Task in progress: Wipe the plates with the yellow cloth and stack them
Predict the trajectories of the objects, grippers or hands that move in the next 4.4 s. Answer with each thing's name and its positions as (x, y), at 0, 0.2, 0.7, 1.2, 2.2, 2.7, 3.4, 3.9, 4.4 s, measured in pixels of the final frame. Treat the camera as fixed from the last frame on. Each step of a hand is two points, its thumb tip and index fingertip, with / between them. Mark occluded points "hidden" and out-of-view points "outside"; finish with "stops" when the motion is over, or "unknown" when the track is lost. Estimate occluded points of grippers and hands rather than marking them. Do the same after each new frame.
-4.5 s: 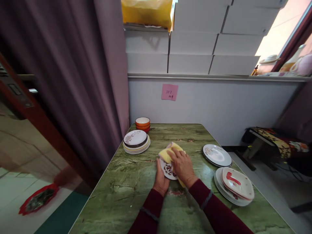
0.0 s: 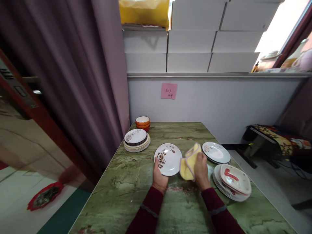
yellow cloth: (189, 163) (187, 157) (173, 148) (183, 177) (171, 169) (189, 166) (168, 172) (167, 163) (176, 166)
white plate with dark brown flowers: (168, 159) (167, 159) (169, 160) (170, 162) (163, 156) (176, 168) (161, 160) (167, 158) (165, 159)
left hand: (158, 157)/(163, 152) (154, 157)/(162, 151) (156, 157)/(165, 151) (158, 157)/(170, 154) (157, 159)/(166, 155) (166, 157)/(170, 153) (149, 160)/(159, 154) (154, 157)/(165, 152) (153, 157)/(164, 152)
right hand: (197, 154)/(198, 152) (190, 155)/(193, 146) (174, 157)/(169, 149) (179, 164)/(177, 156) (170, 161)/(172, 159) (182, 161)/(182, 157) (166, 165)/(168, 165) (173, 171)/(170, 161) (175, 170)/(172, 164)

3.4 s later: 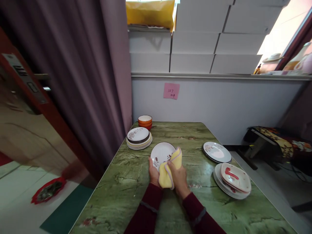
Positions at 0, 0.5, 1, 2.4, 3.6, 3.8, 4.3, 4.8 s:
yellow cloth: (170, 169) (170, 160) (177, 163) (177, 168) (185, 165) (175, 174) (161, 202) (160, 200)
white plate with dark brown flowers: (163, 157) (169, 155) (167, 156) (171, 156) (173, 166) (170, 158) (140, 138) (137, 134)
left hand: (152, 157)/(161, 151) (157, 154)/(167, 150) (156, 154)/(166, 150) (164, 156)/(176, 155) (165, 155)/(168, 158) (159, 156)/(162, 159) (132, 138)/(131, 140) (128, 129)/(126, 130)
right hand: (169, 162)/(170, 162) (175, 168)/(172, 158) (177, 167)/(174, 161) (177, 162)/(180, 159) (183, 161)/(181, 157) (174, 168)/(175, 168) (168, 207)/(157, 196) (175, 212)/(152, 188)

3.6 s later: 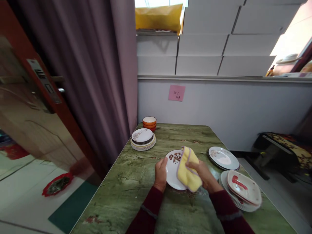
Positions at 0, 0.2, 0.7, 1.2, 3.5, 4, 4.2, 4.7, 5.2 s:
yellow cloth: (189, 170) (178, 178) (162, 206) (161, 203) hidden hidden hidden (184, 217) (195, 157)
white plate with dark brown flowers: (176, 169) (174, 161) (144, 139) (142, 134) stops
white plate with pale flowers: (224, 158) (224, 158) (224, 158) (224, 158) (224, 153) (227, 151) (220, 139) (174, 155) (173, 160)
left hand: (168, 157)/(171, 161) (162, 158)/(165, 162) (136, 139)/(135, 140) (133, 130)/(130, 131) (215, 151)/(211, 149) (217, 144)/(217, 145) (207, 139)/(207, 137) (167, 156)/(168, 150) (159, 156)/(169, 152)
right hand: (186, 165)/(184, 161) (177, 172)/(178, 171) (170, 212)/(159, 199) (176, 218)/(154, 191) unknown

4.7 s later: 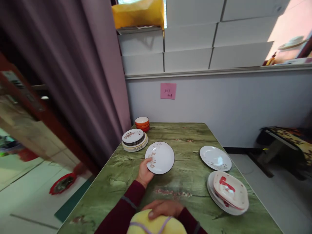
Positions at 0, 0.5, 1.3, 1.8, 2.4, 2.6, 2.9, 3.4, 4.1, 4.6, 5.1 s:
yellow cloth: (156, 225) (178, 160) (155, 173) (179, 163) (169, 175) (168, 171) (163, 170) (172, 179) (163, 175) (175, 178) (168, 174)
white plate with pale flowers: (159, 157) (154, 163) (151, 163) (151, 168) (153, 185) (152, 180) (147, 164) (149, 187) (149, 170) (155, 188) (150, 186)
left hand: (153, 158)/(156, 152) (145, 158)/(156, 154) (143, 160)/(158, 157) (142, 161)/(154, 155) (156, 168)/(161, 166) (153, 165)/(158, 162) (144, 161)/(153, 155) (149, 172)/(152, 168) (142, 167)/(144, 160) (152, 172)/(157, 171) (146, 167)/(145, 161)
right hand: (148, 222)/(141, 222) (174, 163)/(182, 150) (155, 189)/(153, 175) (181, 158)/(185, 150) (166, 173)/(165, 157) (165, 168)/(166, 158) (163, 166)/(168, 159) (170, 172)/(171, 164) (165, 171)/(168, 165) (175, 172)/(175, 163) (169, 169)/(171, 161)

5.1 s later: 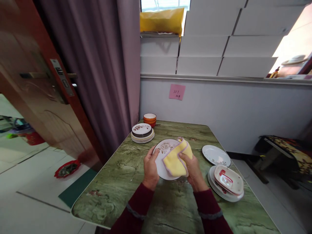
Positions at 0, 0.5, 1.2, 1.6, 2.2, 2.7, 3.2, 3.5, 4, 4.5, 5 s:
yellow cloth: (177, 159) (174, 162) (168, 160) (167, 153) (158, 161) (169, 159) (165, 157) (164, 156) (177, 152) (174, 154) (174, 154)
white plate with pale flowers: (168, 159) (168, 152) (166, 162) (166, 160) (169, 156) (164, 157) (162, 158) (164, 159) stops
left hand: (160, 149)/(158, 146) (158, 152)/(167, 148) (158, 155)/(168, 152) (158, 154)/(165, 150) (154, 154)/(165, 151) (153, 154)/(161, 149) (158, 156)/(162, 152) (158, 155)/(164, 151) (155, 154)/(163, 149) (165, 162)/(163, 153) (164, 160)/(163, 153)
right hand: (179, 154)/(179, 149) (178, 158)/(181, 156) (173, 153)/(174, 146) (169, 162)/(168, 151) (165, 169)/(159, 158) (174, 165)/(174, 155) (168, 162)/(176, 148) (169, 170)/(169, 154) (186, 149)/(186, 146) (183, 154)/(184, 153) (182, 156)/(182, 153)

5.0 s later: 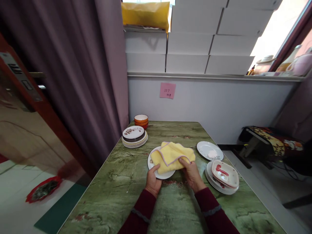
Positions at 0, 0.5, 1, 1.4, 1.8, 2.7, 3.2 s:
yellow cloth: (172, 157) (168, 158) (167, 161) (165, 159) (170, 172) (161, 156) (162, 159)
white plate with pale flowers: (162, 163) (163, 164) (163, 164) (159, 162) (155, 161) stops
left hand: (161, 165)/(159, 157) (161, 162)/(161, 156) (154, 160)/(161, 155) (153, 159)/(161, 155) (160, 168)/(163, 161) (155, 162)/(154, 155) (155, 163)/(153, 156)
right hand: (180, 158)/(180, 154) (169, 161)/(174, 146) (170, 159)/(165, 149) (170, 167)/(164, 161) (184, 200)/(174, 195) (170, 162)/(178, 157) (181, 157)/(178, 158)

